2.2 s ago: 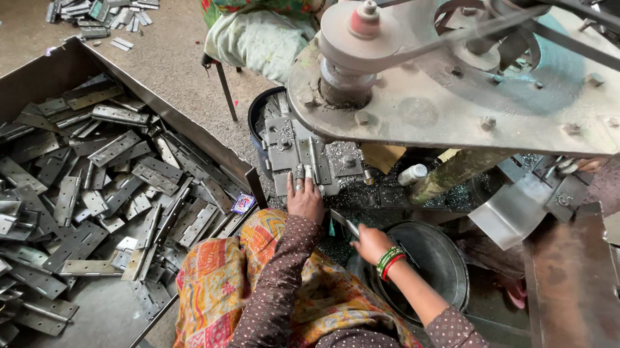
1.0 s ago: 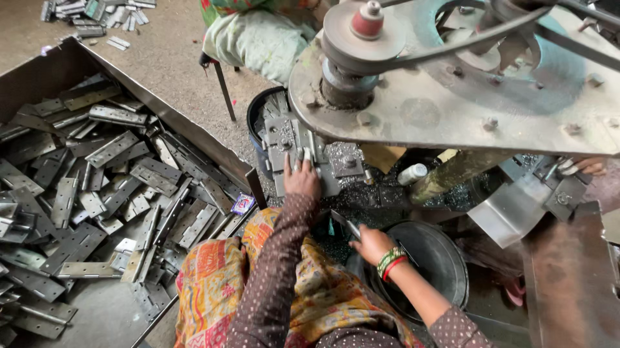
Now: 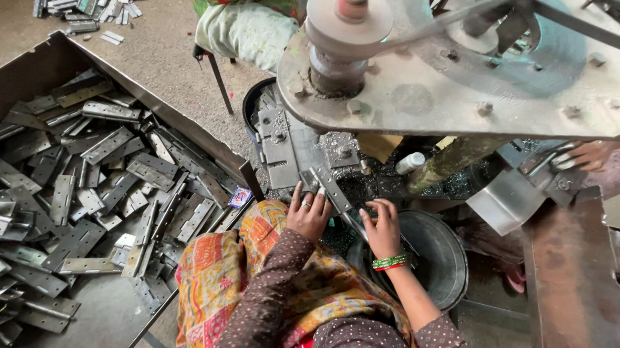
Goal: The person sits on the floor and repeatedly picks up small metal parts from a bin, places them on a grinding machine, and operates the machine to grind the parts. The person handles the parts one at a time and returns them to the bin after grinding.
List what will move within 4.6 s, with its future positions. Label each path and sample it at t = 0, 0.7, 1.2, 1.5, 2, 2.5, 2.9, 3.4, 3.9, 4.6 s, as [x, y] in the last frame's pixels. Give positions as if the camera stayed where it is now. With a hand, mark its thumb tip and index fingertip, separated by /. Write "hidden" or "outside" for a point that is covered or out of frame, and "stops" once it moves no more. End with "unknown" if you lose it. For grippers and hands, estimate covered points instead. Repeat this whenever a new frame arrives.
steel hinge: [327, 189] [286, 159] [289, 161] [302, 166] [308, 158] [306, 147] [308, 149] [306, 137] [302, 135] [299, 127]
metal machine lever: [355, 225] [349, 219] [352, 222] [345, 216] [342, 225] [345, 215] [345, 224] [344, 223] [341, 226] [336, 214]
left hand: [326, 205]/[326, 195] [282, 177]/[279, 164] [276, 167]/[278, 148] [308, 191]/[300, 175] [315, 187]/[307, 173] [309, 173]/[307, 164] [312, 176]/[309, 166] [312, 176]/[309, 170] [308, 157]/[308, 152] [158, 226]/[151, 221]
right hand: [361, 211]/[368, 203] [360, 213]/[367, 206] [361, 214]/[368, 207] [360, 214]/[367, 208] [342, 239]/[357, 223] [347, 234]/[359, 222] [347, 239]/[358, 223] [347, 244]/[356, 233] [347, 238]/[357, 231] [347, 211]/[353, 202]

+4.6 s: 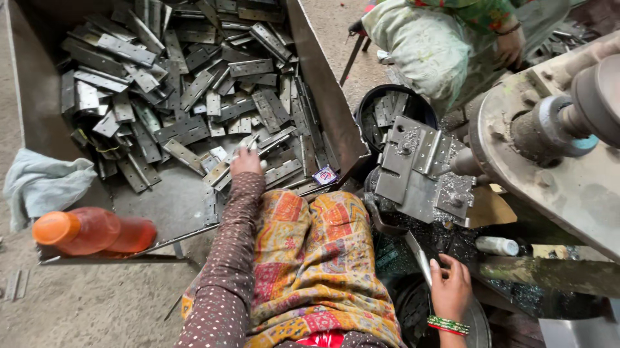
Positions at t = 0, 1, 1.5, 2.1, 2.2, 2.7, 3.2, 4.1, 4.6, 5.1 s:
steel hinge: [248, 151] [419, 202] [422, 192] [430, 189] [428, 179] [427, 185] [430, 183] [429, 165] [429, 164] [427, 179]
metal machine lever: [418, 255] [426, 260] [411, 261] [415, 258] [409, 258] [412, 259] [412, 258] [406, 265] [401, 264] [421, 262]
left hand: [256, 161]/[253, 154] [408, 226]/[410, 202] [412, 214]/[415, 196] [417, 219]/[417, 202] [414, 212]/[412, 196] [413, 212]/[410, 205] [411, 210]/[412, 203] [416, 181]/[413, 181] [418, 182]/[414, 181] [412, 212]/[410, 206]
right hand: [433, 261]/[442, 256] [437, 270]/[443, 265] [412, 275]/[424, 270] [408, 279]/[422, 280] [407, 279]/[420, 281] [405, 277]/[420, 280] [406, 278]/[421, 280] [401, 279]/[412, 286] [397, 279]/[408, 284] [435, 266]/[444, 266]

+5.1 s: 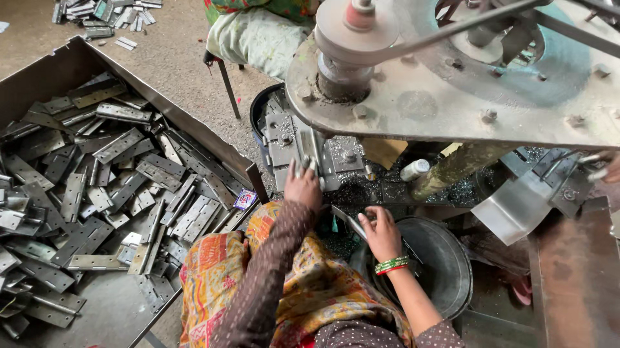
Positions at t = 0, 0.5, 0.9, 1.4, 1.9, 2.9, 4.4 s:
steel hinge: [313, 153] [328, 184] [290, 170] [325, 180] [318, 163] [314, 152] [311, 143]
left hand: [317, 187]/[315, 182] [320, 192]/[316, 188] [300, 180]/[300, 164] [333, 206]/[320, 186] [328, 188]/[315, 170] [317, 178]/[313, 168] [315, 169]/[313, 165]
right hand: [360, 219]/[370, 214] [361, 217]/[371, 210] [361, 218]/[369, 213] [360, 222]/[367, 218] [347, 241]/[362, 236] [352, 241]/[364, 234] [351, 249]/[362, 240]

